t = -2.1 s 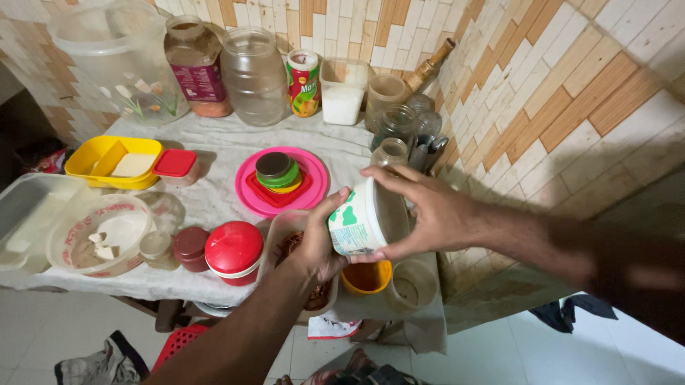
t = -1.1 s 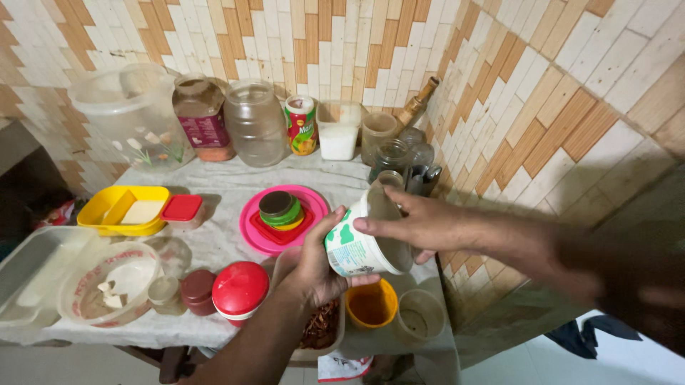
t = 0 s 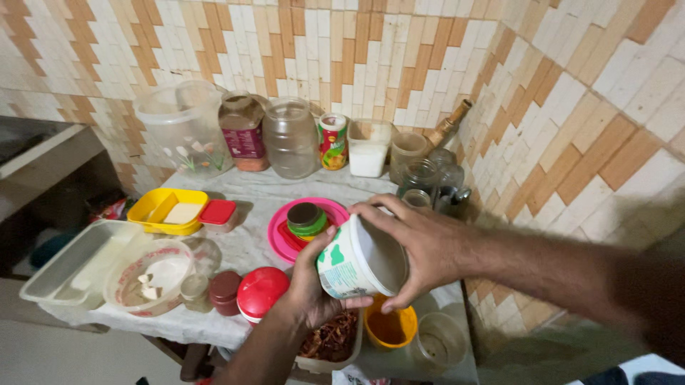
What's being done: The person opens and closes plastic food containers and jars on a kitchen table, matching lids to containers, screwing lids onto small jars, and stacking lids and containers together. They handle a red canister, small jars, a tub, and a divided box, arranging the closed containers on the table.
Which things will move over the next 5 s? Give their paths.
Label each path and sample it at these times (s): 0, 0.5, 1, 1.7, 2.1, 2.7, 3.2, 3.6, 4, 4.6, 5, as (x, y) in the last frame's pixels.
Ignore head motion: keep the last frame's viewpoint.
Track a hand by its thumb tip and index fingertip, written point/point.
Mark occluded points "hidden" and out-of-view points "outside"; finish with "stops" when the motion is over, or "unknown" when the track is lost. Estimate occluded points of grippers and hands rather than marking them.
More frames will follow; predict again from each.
white tub with green print: (355, 260) (337, 263) (335, 269) (325, 262) (328, 236) (336, 232) (339, 222) (345, 218) (352, 228) (357, 236) (356, 257)
translucent round tub lid: (379, 251) (362, 255) (366, 265) (354, 253) (349, 226) (355, 224) (360, 212) (366, 203) (374, 223) (383, 232) (388, 258)
left hand: (326, 229)/(364, 238) (308, 236)/(347, 244) (314, 242)/(347, 248) (297, 234)/(341, 244) (297, 207)/(340, 218) (308, 203)/(347, 216) (314, 195)/(354, 205) (320, 191)/(357, 201) (328, 194)/(365, 211) (336, 203)/(369, 219) (343, 223)/(366, 230)
right hand: (394, 314)/(354, 204) (378, 316)/(371, 199) (336, 292)/(366, 217) (317, 269)/(351, 205) (365, 287)/(318, 192) (379, 278)/(326, 180) (351, 272)/(345, 158) (334, 225)/(379, 177) (388, 283)/(343, 180) (382, 286)/(369, 181) (372, 216)/(388, 231)

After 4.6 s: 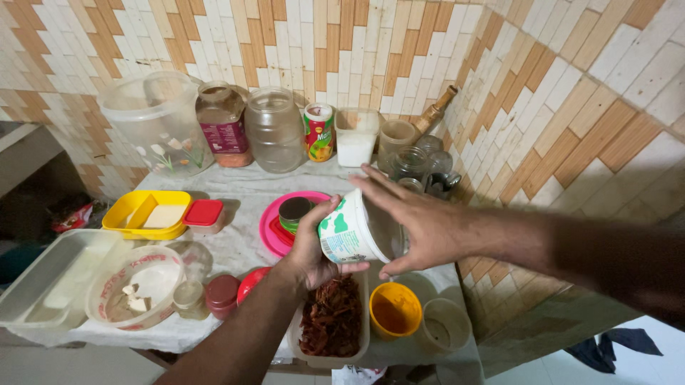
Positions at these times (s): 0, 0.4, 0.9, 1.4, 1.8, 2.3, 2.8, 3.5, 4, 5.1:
white tub with green print: (355, 229) (356, 250) (311, 224) (284, 215) (314, 240) (298, 217) (323, 238) (305, 214) (329, 228) (329, 225)
translucent round tub lid: (382, 224) (389, 249) (326, 216) (297, 198) (328, 235) (315, 198) (341, 235) (323, 196) (343, 216) (348, 205)
left hand: (332, 196)/(365, 211) (342, 216)/(363, 223) (278, 198)/(324, 201) (251, 196)/(298, 195) (278, 203)/(326, 212) (264, 197)/(312, 187) (290, 198)/(346, 212) (274, 185)/(320, 187) (289, 203)/(341, 204) (297, 203)/(342, 198)
right hand: (386, 278)/(366, 172) (373, 208)/(385, 222) (356, 285)/(289, 182) (294, 263)/(296, 148) (371, 265)/(283, 249) (301, 258)/(302, 159) (366, 288)/(286, 249) (307, 234)/(283, 146) (358, 283)/(296, 177) (336, 247)/(326, 160)

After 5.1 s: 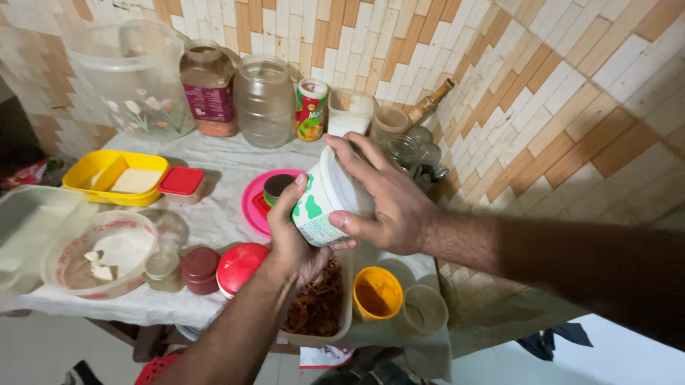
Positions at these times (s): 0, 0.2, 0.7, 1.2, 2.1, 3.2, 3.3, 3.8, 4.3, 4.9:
white tub with green print: (325, 203) (330, 207) (362, 222) (398, 240) (428, 254) (414, 261) (414, 262) (413, 262) (417, 253) (416, 256)
translucent round tub lid: (349, 184) (350, 192) (378, 204) (411, 231) (433, 251) (417, 258) (417, 258) (416, 258) (421, 249) (419, 253)
left hand: (295, 177)/(340, 177) (300, 183)/(343, 185) (319, 201)/(365, 205) (359, 206)/(407, 228) (420, 228)/(409, 241) (396, 242)/(393, 244) (396, 242)/(393, 245) (395, 246)/(389, 249) (399, 239)/(393, 244) (396, 245)/(389, 248)
right hand: (337, 224)/(333, 135) (334, 222)/(336, 139) (397, 153)/(397, 153) (447, 232)/(426, 235) (455, 258)/(446, 259) (440, 266)/(432, 265) (439, 266)/(431, 265) (421, 296)/(446, 290) (413, 322)/(440, 287) (414, 326)/(447, 284)

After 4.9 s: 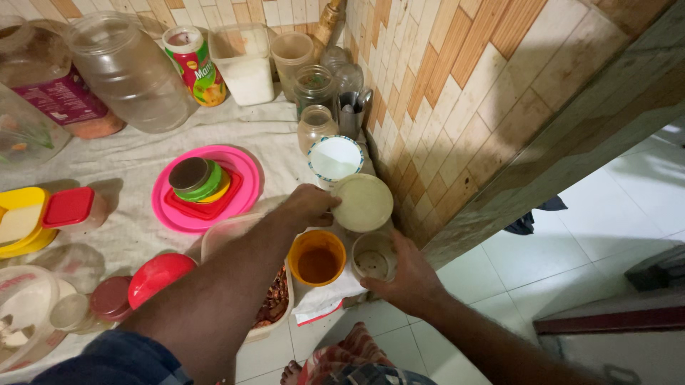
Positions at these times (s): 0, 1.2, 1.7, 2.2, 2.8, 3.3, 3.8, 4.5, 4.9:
white tub with green print: (361, 206) (354, 219) (354, 219) (354, 219) hidden hidden hidden hidden hidden
dark brown jar lid: (188, 173) (188, 173) (188, 173) (188, 173) (181, 191) (144, 169) (61, 107) (25, 43) (13, 41)
clear round plastic cup: (374, 258) (365, 269) (365, 269) hidden hidden hidden hidden hidden hidden
left hand: (339, 200)/(335, 204) (288, 226)/(272, 221) (208, 253)/(204, 256) (78, 285)/(83, 289) (12, 324)/(22, 328) (13, 294)/(17, 294) outside (39, 106)/(22, 71) (40, 107)/(5, 66)
right hand: (365, 283)/(393, 229) (367, 264)/(388, 219) (333, 234)/(344, 194) (234, 229)/(236, 198) (179, 211)/(196, 174) (142, 194)/(153, 138) (63, 139)/(70, 72) (29, 71)/(35, 19) (20, 67)/(27, 26)

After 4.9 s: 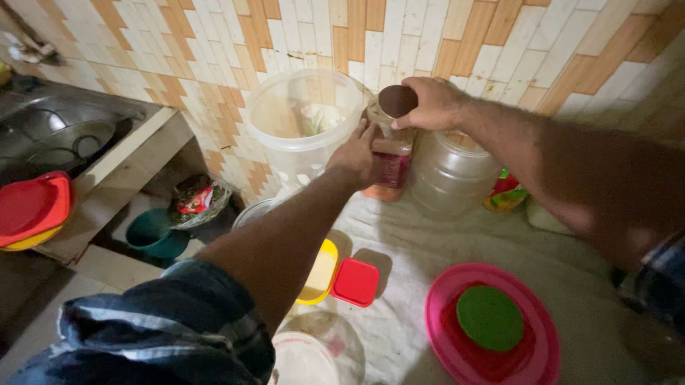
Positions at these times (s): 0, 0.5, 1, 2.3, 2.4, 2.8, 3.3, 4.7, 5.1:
left hand: (382, 165)/(372, 117) (373, 158)/(372, 119) (369, 160)/(373, 116) (376, 155)/(374, 117) (373, 161)/(374, 115) (372, 162)/(372, 118) (401, 135)/(382, 117) (398, 127)/(382, 116) (396, 142)/(383, 113)
right hand: (395, 128)/(408, 84) (392, 120)/(393, 86) (399, 123)/(375, 81) (385, 122)/(406, 81) (383, 119)/(404, 73) (389, 116)/(398, 71) (392, 119)/(400, 76) (388, 116)/(410, 94) (411, 119)/(423, 94)

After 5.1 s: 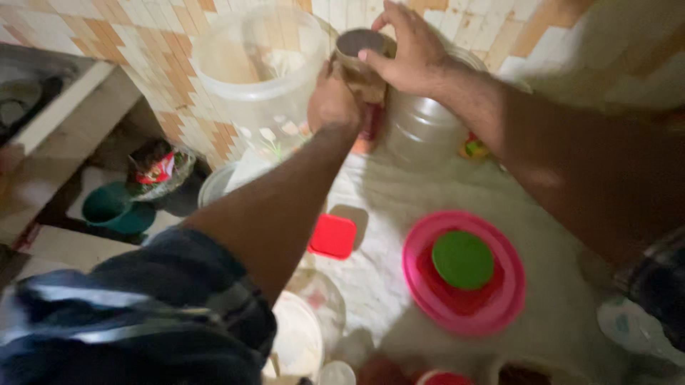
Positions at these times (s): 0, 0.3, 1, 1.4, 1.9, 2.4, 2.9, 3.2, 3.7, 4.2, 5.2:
dark brown jar lid: (360, 44) (355, 29) stops
green round lid: (462, 259) (462, 259) (462, 259) (452, 249) (442, 233) (471, 282) outside (675, 364) (671, 205) (662, 116) (619, 107)
left hand: (353, 85)/(337, 52) (388, 112)/(372, 102) (416, 376)/(387, 351) (404, 371)/(378, 345) (370, 341)/(354, 323) outside outside outside outside (625, 167)/(603, 133) (624, 158)/(596, 125)
right hand: (367, 56)/(379, 26) (423, 119)/(437, 88) (555, 339)/(553, 314) (477, 301)/(482, 270) (443, 273)/(451, 216) (472, 345)/(493, 265) outside outside (667, 275)/outside (655, 159)/(682, 103) (630, 141)/(648, 80)

